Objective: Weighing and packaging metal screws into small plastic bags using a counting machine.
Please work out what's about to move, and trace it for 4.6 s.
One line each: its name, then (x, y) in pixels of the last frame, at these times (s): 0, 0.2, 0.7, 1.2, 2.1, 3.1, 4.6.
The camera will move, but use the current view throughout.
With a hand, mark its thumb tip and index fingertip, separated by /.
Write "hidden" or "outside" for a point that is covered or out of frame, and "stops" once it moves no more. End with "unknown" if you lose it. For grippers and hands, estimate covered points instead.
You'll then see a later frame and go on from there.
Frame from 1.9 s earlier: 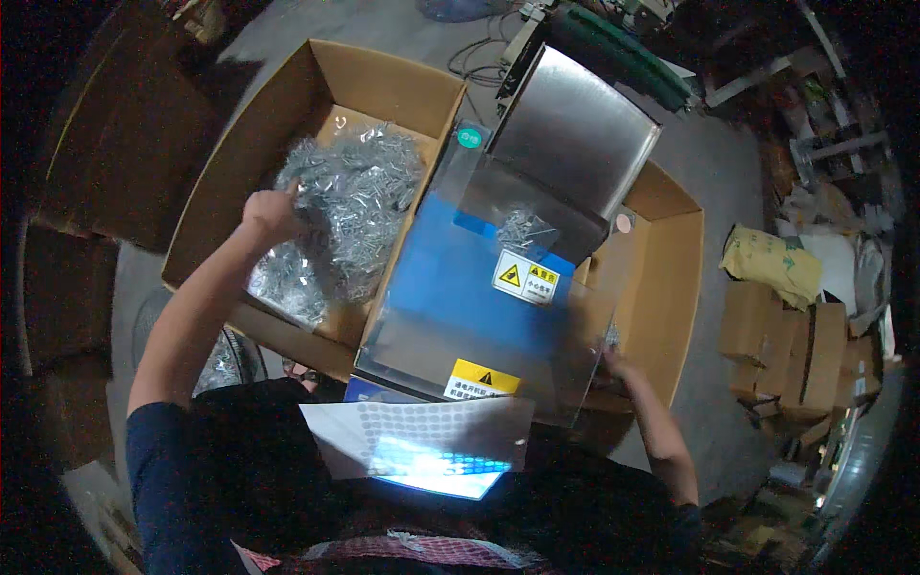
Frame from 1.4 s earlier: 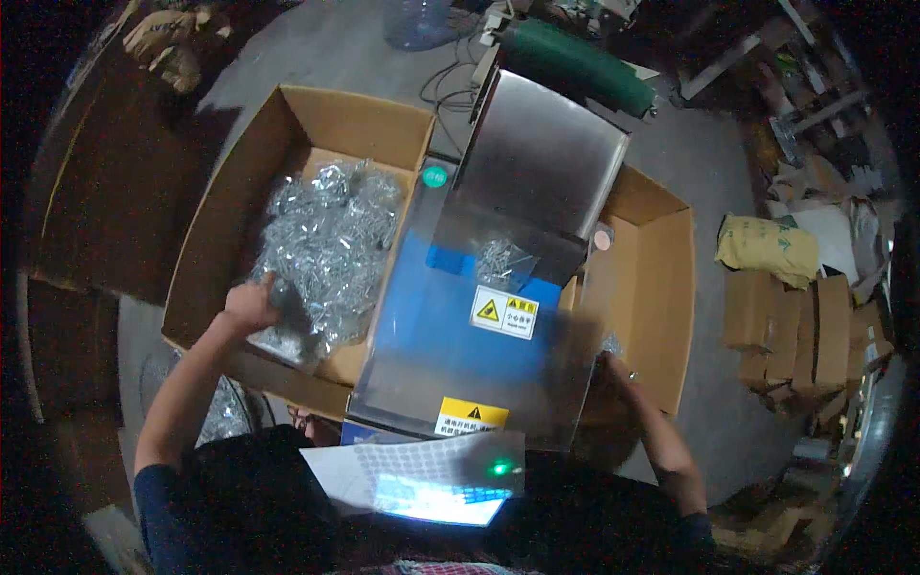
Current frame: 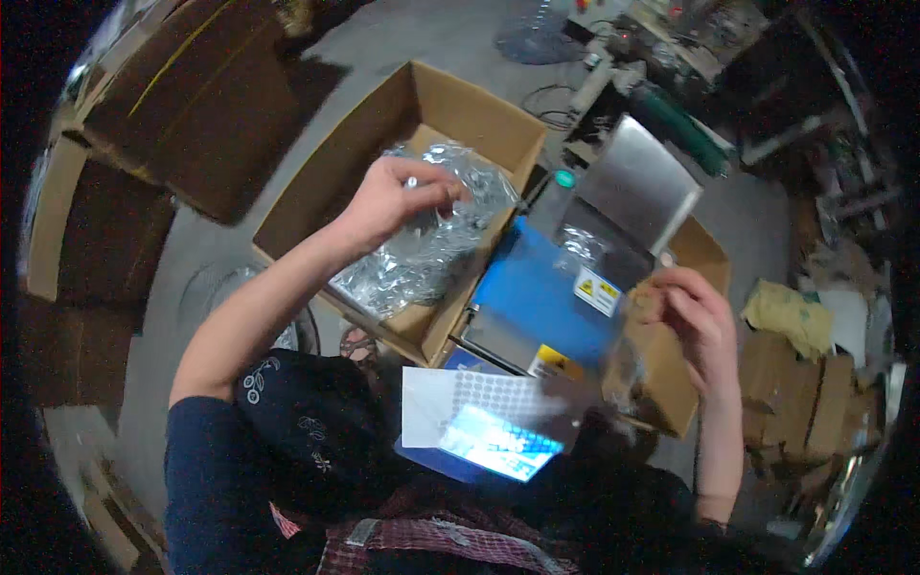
small clear bag of screws: (627, 367) (585, 386) (571, 466) (548, 460) hidden (482, 166) (578, 425)
small clear bag of screws: (427, 230) (494, 379) (465, 504) (461, 494) (382, 315) (409, 222) (434, 435)
left hand: (453, 201)/(462, 204) (516, 385)/(536, 379) (536, 496)/(530, 459) (522, 468)/(517, 460) (382, 237)/(407, 244) (456, 176)/(449, 206) (509, 399)/(535, 383)
right hand: (681, 293)/(657, 279) (608, 359)/(565, 352) (584, 449)/(567, 432) (562, 450)/(551, 426) (627, 444)/(623, 401) (650, 443)/(661, 403) (615, 454)/(613, 422)

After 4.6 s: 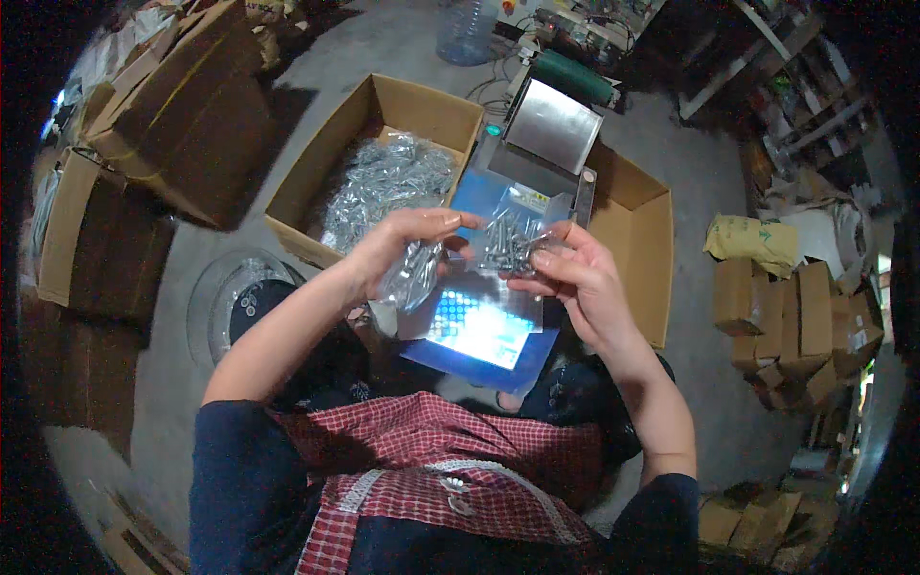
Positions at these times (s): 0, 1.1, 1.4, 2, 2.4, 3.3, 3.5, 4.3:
white sticker sheet: (471, 305) (490, 291) (512, 266) (567, 276) (524, 250) (513, 283) (512, 285) (506, 295)
small clear bag of screws: (510, 241) (454, 277) (473, 349) (442, 364) (492, 303) (494, 304) (496, 309) (506, 295)
small clear bag of screws: (414, 273) (404, 327) (403, 374) (387, 359) (429, 345) (430, 344) (431, 346) (442, 341)
left hand: (456, 223)/(477, 227) (445, 296)/(451, 292) (455, 361)/(462, 351) (411, 361)/(449, 353) (474, 321)/(485, 317) (479, 325)/(489, 311) (482, 328)/(487, 319) (487, 317)/(494, 310)
right hand: (542, 253)/(537, 238) (532, 279)/(539, 249) (588, 250)/(583, 241) (643, 237)/(650, 234) (609, 231)/(609, 206) (525, 291)/(529, 267) (524, 293)/(531, 273) (535, 293)/(535, 278)

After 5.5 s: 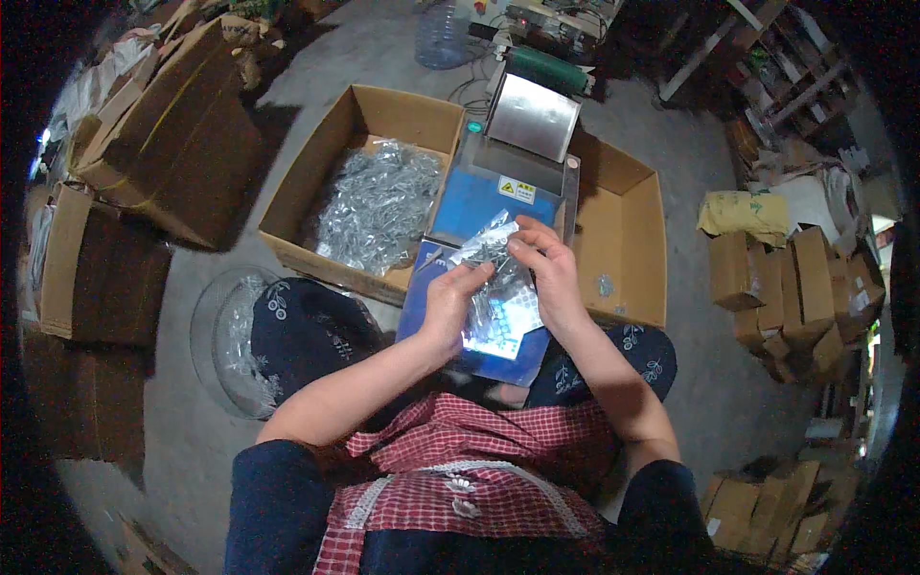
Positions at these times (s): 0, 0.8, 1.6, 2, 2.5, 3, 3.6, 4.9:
white sticker sheet: (499, 280) (503, 292) (497, 286) (477, 285) (518, 302) (496, 286) (523, 302) (505, 331)
small clear bag of screws: (496, 266) (495, 266) (457, 325) (456, 300) (486, 301) (481, 283) (485, 311) (514, 248)
small clear bag of screws: (604, 286) (604, 286) (602, 269) (598, 308) (592, 162) (512, 178) (512, 178) hidden
small clear bag of screws: (618, 309) (618, 309) (618, 309) hidden hidden hidden (620, 294) (535, 186)
left hand: (488, 266)/(494, 274) (494, 268)/(500, 273) (479, 285)/(490, 277) (460, 258)/(460, 270) (495, 285)/(512, 276) (483, 262)/(491, 260) (506, 290)/(517, 272) (510, 192)/(537, 211)
right hand: (517, 247)/(513, 246) (525, 249)/(531, 238) (614, 253)/(611, 249) (597, 286)/(600, 287) (607, 160)/(597, 149) (613, 277)/(606, 275) (615, 282)/(610, 279) (549, 197)/(534, 174)

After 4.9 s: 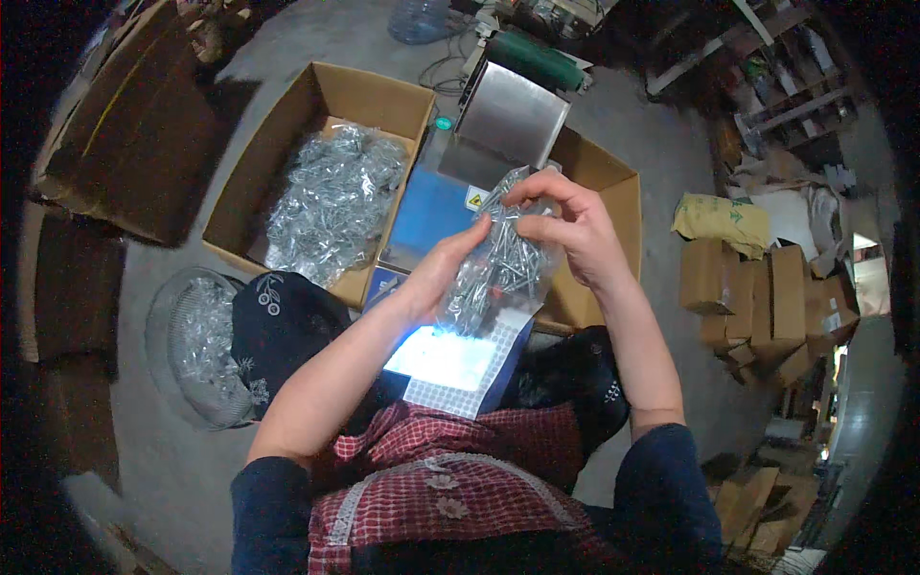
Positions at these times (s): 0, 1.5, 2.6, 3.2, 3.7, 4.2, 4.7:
small clear bag of screws: (482, 280) (476, 268) (476, 247) (485, 238) (535, 187) (451, 188) (451, 188)
small clear bag of screws: (463, 305) (457, 307) (459, 303) (465, 306) (466, 323) (474, 302) (430, 273)
small clear bag of screws: (515, 230) (505, 207) (450, 194) (450, 194) (450, 194) hidden hidden
left hand: (481, 216)/(511, 237) (481, 245)/(494, 234) (450, 215)/(489, 238) (489, 258)/(479, 242) (493, 280)/(483, 274) (466, 238)/(478, 248) (401, 211)/(426, 220)
right hand: (528, 233)/(514, 203) (538, 177)/(528, 174) (499, 223)/(493, 211) (503, 221)/(502, 219) (562, 176)/(559, 176) (662, 422)/(607, 372) (718, 529)/(661, 572)

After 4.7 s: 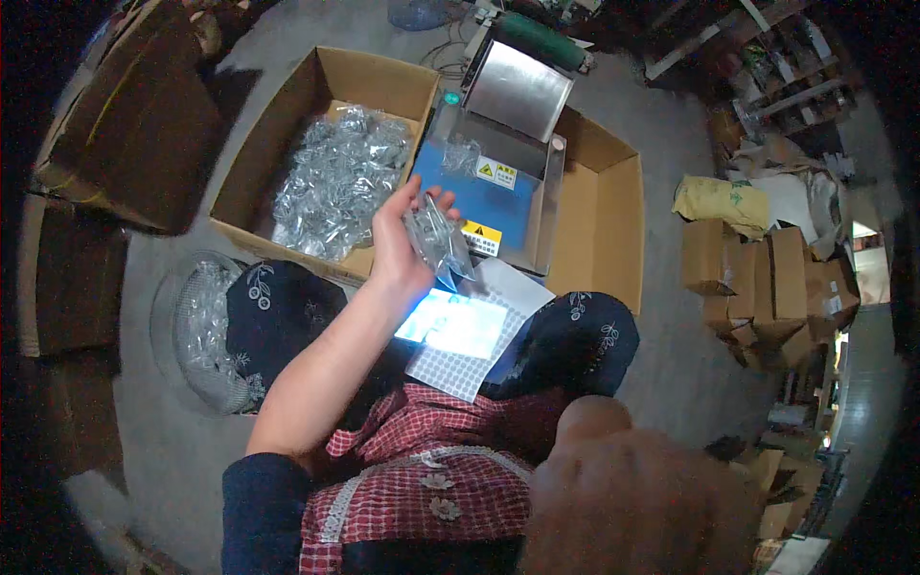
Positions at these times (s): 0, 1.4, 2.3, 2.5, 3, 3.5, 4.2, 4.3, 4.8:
small clear bag of screws: (440, 241) (431, 225) (423, 254) (428, 262) (425, 260) (425, 255) (472, 215) (472, 215) (583, 158)
small clear bag of screws: hidden (439, 215) (472, 198) (479, 201) (482, 205) (477, 210) hidden hidden hidden
left hand: (412, 181)/(436, 190) (396, 155)/(478, 154) (441, 194)/(453, 180) (450, 200)/(453, 192) (447, 204)/(449, 202) (433, 190)/(437, 193) (442, 207)/(439, 179) (441, 204)/(437, 176) (363, 119)/(374, 104)
right hand: (745, 470)/(693, 516) (735, 473)/(693, 521) (499, 179)/(483, 175) (510, 173)/(486, 175) (523, 171)/(489, 182) (492, 195)/(483, 191) (499, 201)/(490, 199) (509, 199)/(498, 197) (614, 153)/(604, 147)

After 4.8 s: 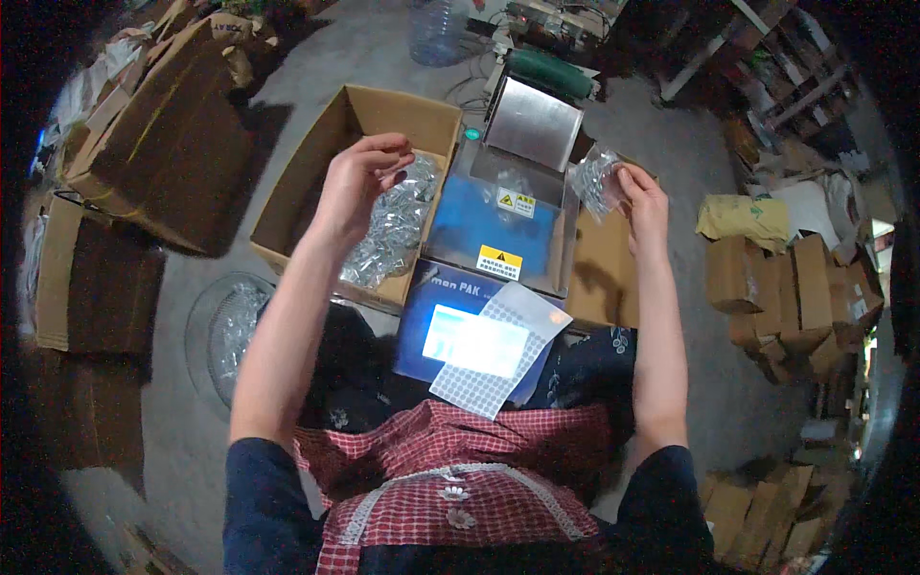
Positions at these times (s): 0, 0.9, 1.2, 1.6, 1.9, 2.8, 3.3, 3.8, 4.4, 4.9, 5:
small clear bag of screws: (597, 180) (615, 184) (579, 311) hidden hidden hidden hidden hidden hidden hidden hidden
small clear bag of screws: hidden hidden hidden (558, 287) (604, 179) (499, 206) hidden hidden hidden hidden hidden
small clear bag of screws: hidden hidden hidden hidden hidden hidden hidden (619, 241) (482, 198) stops
small clear bag of screws: hidden (592, 268) (592, 268) (592, 268) (592, 268) hidden hidden (625, 261) (614, 265) (601, 271) (583, 324)
left hand: (389, 152)/(398, 138) (420, 203)/(420, 200) (418, 220)/(426, 191) (388, 235)/(396, 209) (403, 237)/(405, 214) (403, 246)/(406, 198) (413, 237)/(397, 194) (392, 265)/(387, 241) (416, 242)/(428, 227) (359, 189)/(357, 174) (376, 197)/(373, 182)
right hand: (625, 173)/(615, 168) (638, 170)/(629, 166) (579, 290)/(582, 289) (564, 283)/(563, 282) (615, 198)/(613, 189) (611, 283)/(607, 278) (637, 328)/(630, 324) (627, 249)/(613, 240) (600, 241)/(584, 238) (582, 239)/(576, 232) (557, 288)/(546, 273)

